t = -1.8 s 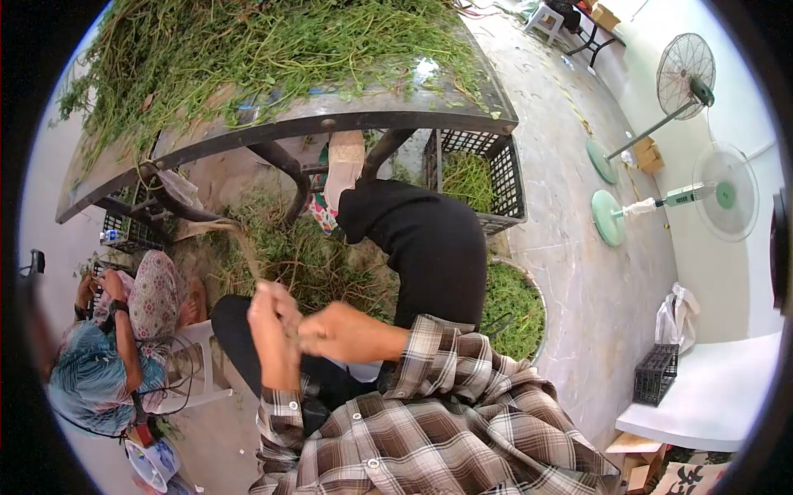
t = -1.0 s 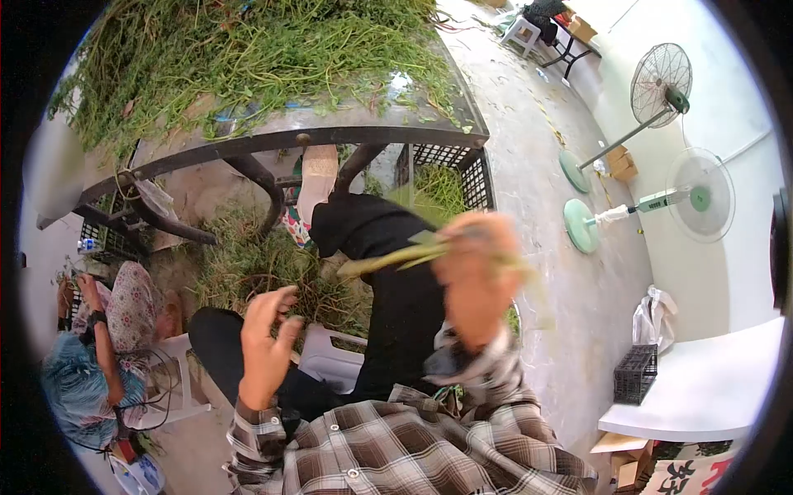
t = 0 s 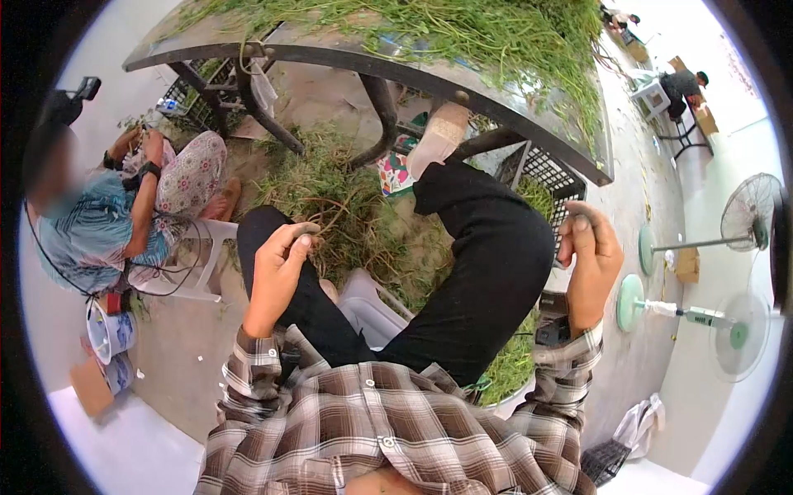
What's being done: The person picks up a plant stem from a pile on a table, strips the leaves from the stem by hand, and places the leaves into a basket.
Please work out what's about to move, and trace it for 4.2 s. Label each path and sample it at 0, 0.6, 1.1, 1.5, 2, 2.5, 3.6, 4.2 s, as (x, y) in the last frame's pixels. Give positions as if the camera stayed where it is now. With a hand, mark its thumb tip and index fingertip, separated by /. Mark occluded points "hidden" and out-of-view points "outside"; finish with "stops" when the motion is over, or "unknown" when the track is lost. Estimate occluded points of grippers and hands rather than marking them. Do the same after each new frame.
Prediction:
short thin green stem: hidden hidden hidden hidden hidden hidden (329, 169) (394, 209)
left hand: (307, 237)/(314, 229) (247, 250)/(257, 241) (230, 240)/(237, 235) (268, 211)/(270, 211) (289, 233)/(283, 233) (297, 235)/(294, 237) (314, 169)/(321, 171) (387, 231)/(390, 237)
right hand: (583, 219)/(573, 207) (494, 181)/(475, 175) (276, 141)/(274, 147) (344, 175)/(347, 180) (384, 212)/(388, 207) (376, 204)/(379, 200) (346, 162)/(344, 173) (412, 201)/(399, 188)

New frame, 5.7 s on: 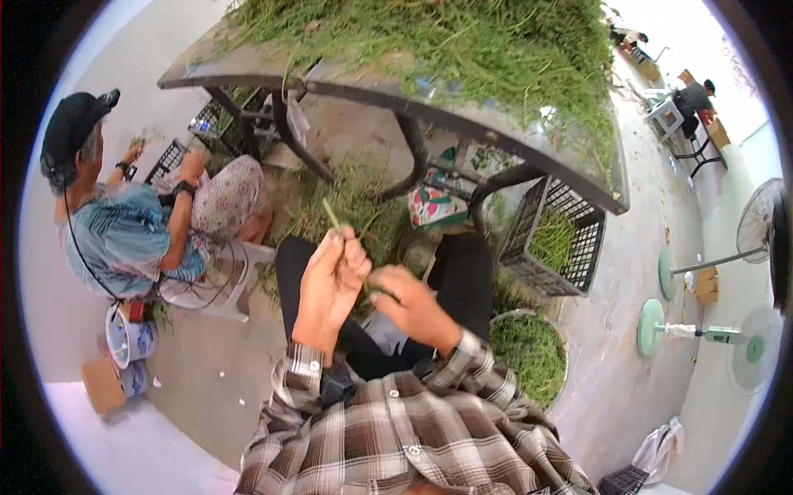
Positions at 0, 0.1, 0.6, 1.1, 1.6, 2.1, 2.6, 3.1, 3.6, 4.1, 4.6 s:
short thin green stem: (348, 244) (340, 248) (335, 250) (368, 266) (385, 262) (424, 215) (546, 184) (619, 136) (509, 87) (443, 71) (429, 65)
left hand: (333, 235)/(348, 231) (325, 234)/(340, 231) (322, 239)/(339, 236) (362, 262)/(372, 276) (383, 266)/(394, 275) (418, 210)/(432, 217) (549, 184)/(556, 194) (618, 119)/(631, 127) (503, 82)/(519, 80) (437, 70)/(454, 63) (423, 68)/(441, 62)
right hand: (375, 301)/(371, 284) (373, 301)/(370, 293) (371, 302)/(369, 303) (370, 310)/(366, 308) (394, 319)/(395, 312) (472, 309)/(467, 295) (512, 328)/(503, 322) (520, 326)/(511, 321) (535, 299)/(525, 298) (563, 122)/(549, 125) (453, 48)/(441, 42)

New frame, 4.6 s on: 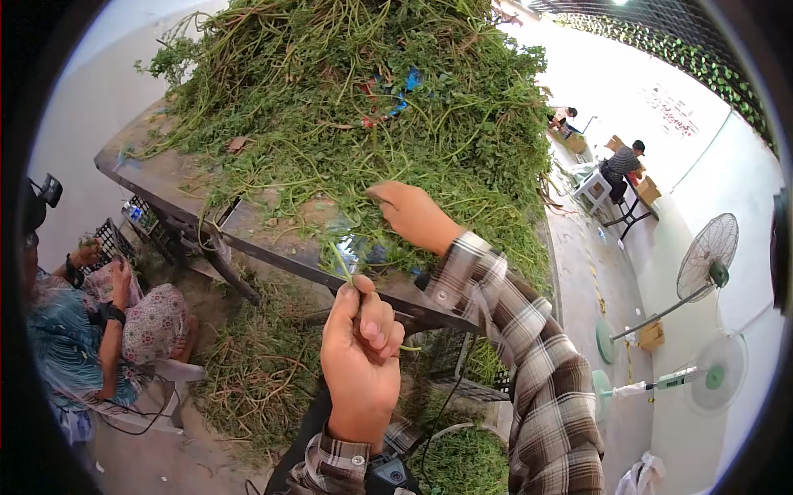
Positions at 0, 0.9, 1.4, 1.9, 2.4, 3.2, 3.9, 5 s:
short thin green stem: (351, 287) (380, 303) (384, 301) (377, 300) (379, 302) (383, 305) (415, 309) (431, 316)
thick curved branching plant stem: hidden (537, 147) (535, 128) (530, 141) (527, 178) (484, 249) (455, 303) (474, 315)
left hand: (344, 289)/(366, 285) (394, 299)/(401, 289) (400, 297)/(412, 288) (394, 298)/(406, 290) unknown
right hand: (382, 207)/(370, 195) (563, 135)/(553, 133) (600, 116)/(589, 108) (573, 125)/(564, 118) (561, 147)/(553, 141) (541, 256)/(529, 239) (498, 357)/(491, 335) (574, 319)/(558, 314)

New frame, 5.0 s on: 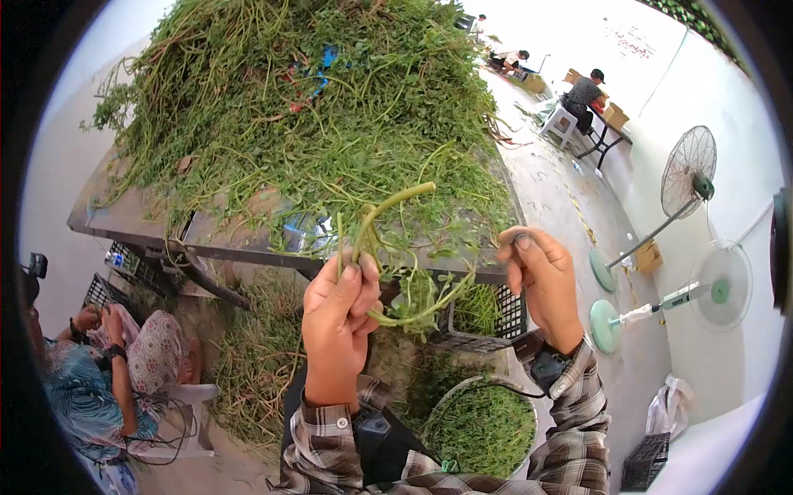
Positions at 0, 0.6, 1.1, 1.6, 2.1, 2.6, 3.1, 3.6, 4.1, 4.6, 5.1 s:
short thin green stem: (341, 262) (346, 265) (348, 263) (332, 262) (327, 265) (389, 276) (329, 271) (347, 271) (368, 276) (389, 283) (390, 283)
thick curved branching plant stem: (387, 254) (392, 260) (390, 258) (373, 259) (362, 260) (411, 262) (368, 256) (385, 262) (409, 265) (422, 263) (426, 265)
left hand: (349, 263)/(372, 268) (354, 261)/(375, 264) (358, 261)/(377, 262) (343, 259)/(362, 257) (336, 259)/(356, 253) (408, 273)/(417, 279) (346, 265)/(358, 265) (361, 265)/(377, 270) (384, 273)/(397, 281) (407, 287)/(419, 289) (406, 285)/(417, 290)
right hand: (521, 241)/(503, 240) (530, 308)/(521, 298) (479, 303)/(471, 291) (456, 326)/(455, 306) (443, 349)/(435, 327) (464, 317)/(467, 314) (503, 316)/(496, 316) (438, 329)/(440, 294) (419, 309)/(439, 265) (440, 300)/(444, 285) (463, 282)/(460, 278)

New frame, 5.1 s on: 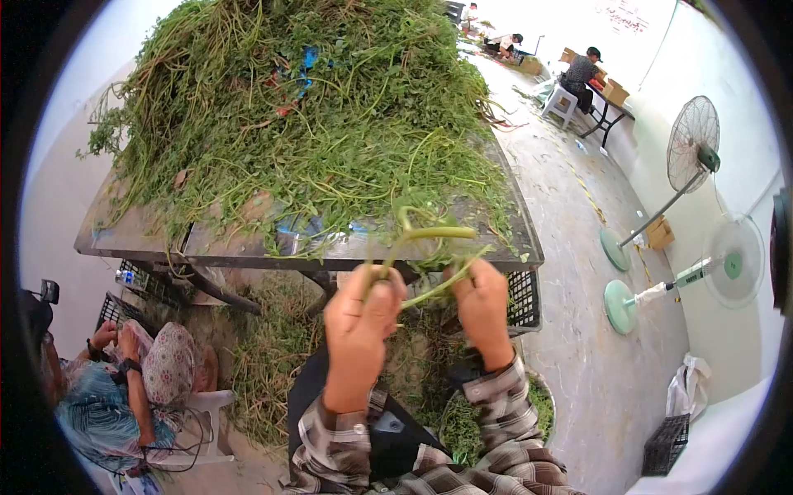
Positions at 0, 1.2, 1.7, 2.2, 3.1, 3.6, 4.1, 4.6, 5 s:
short thin green stem: (369, 278) (374, 275) hidden hidden (346, 261) (350, 264) (354, 266) (359, 269) (373, 272)
thick curved branching plant stem: (411, 257) (408, 256) (428, 272) (427, 269) (379, 248) (398, 259) (404, 263) (378, 261) (396, 263)
left hand: (384, 279)/(400, 284) (397, 273)/(415, 270) (429, 295)/(432, 266) (424, 285)/(430, 289) (361, 263)/(379, 269) (398, 273)/(409, 267) (407, 275)/(418, 279) (373, 273)/(385, 268) (388, 274)/(400, 268)
right hand: (456, 272)/(454, 268) (429, 291)/(428, 286) (425, 295)/(429, 287) (433, 284)/(438, 284) (433, 280)/(444, 279) (413, 292)/(413, 285) (420, 272)/(420, 268) (488, 236)/(481, 254) (424, 275)/(415, 255)

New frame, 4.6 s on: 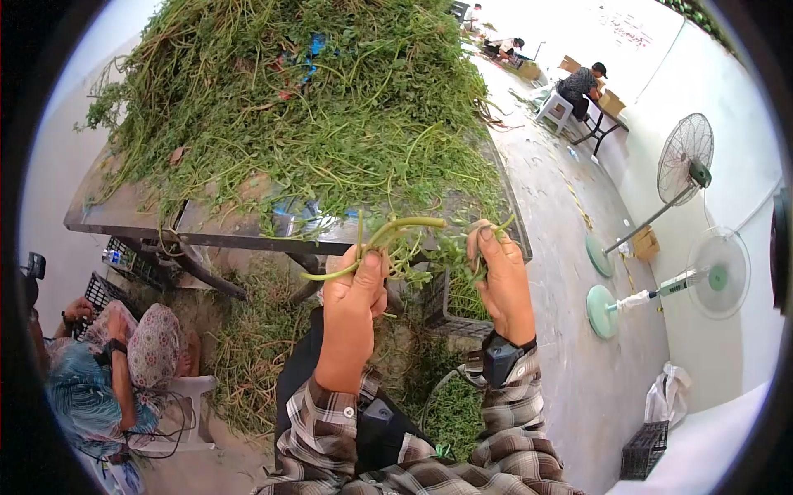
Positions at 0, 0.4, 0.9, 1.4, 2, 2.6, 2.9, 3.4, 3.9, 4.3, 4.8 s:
short thin green stem: (359, 250) (373, 253) (388, 254) (350, 249) (373, 252) (321, 243) (332, 242) (338, 242) (360, 249) (376, 255) (372, 247)
thick curved branching plant stem: (379, 243) (396, 246) (403, 255) (373, 241) (394, 251) (353, 239) (365, 239) (368, 244) (373, 238) (392, 239) (387, 240)
left hand: (374, 254)/(384, 250) (389, 255)/(399, 251) (402, 266)/(410, 259) (361, 250)/(374, 262) (379, 259)/(384, 276) (319, 245)/(333, 269) (326, 246)/(340, 271) (336, 250)/(348, 271) (348, 248)/(362, 265) (398, 256)/(407, 268) (392, 256)/(401, 262)
right hand: (484, 226)/(475, 244) (423, 258)/(414, 239) (415, 269)/(412, 249) (493, 271)/(495, 266) (429, 284)/(422, 258) (502, 243)/(495, 246) (462, 269)/(459, 250) (423, 274)/(418, 255) (496, 246)/(487, 251) (426, 279)/(432, 283) (401, 290)/(408, 283)

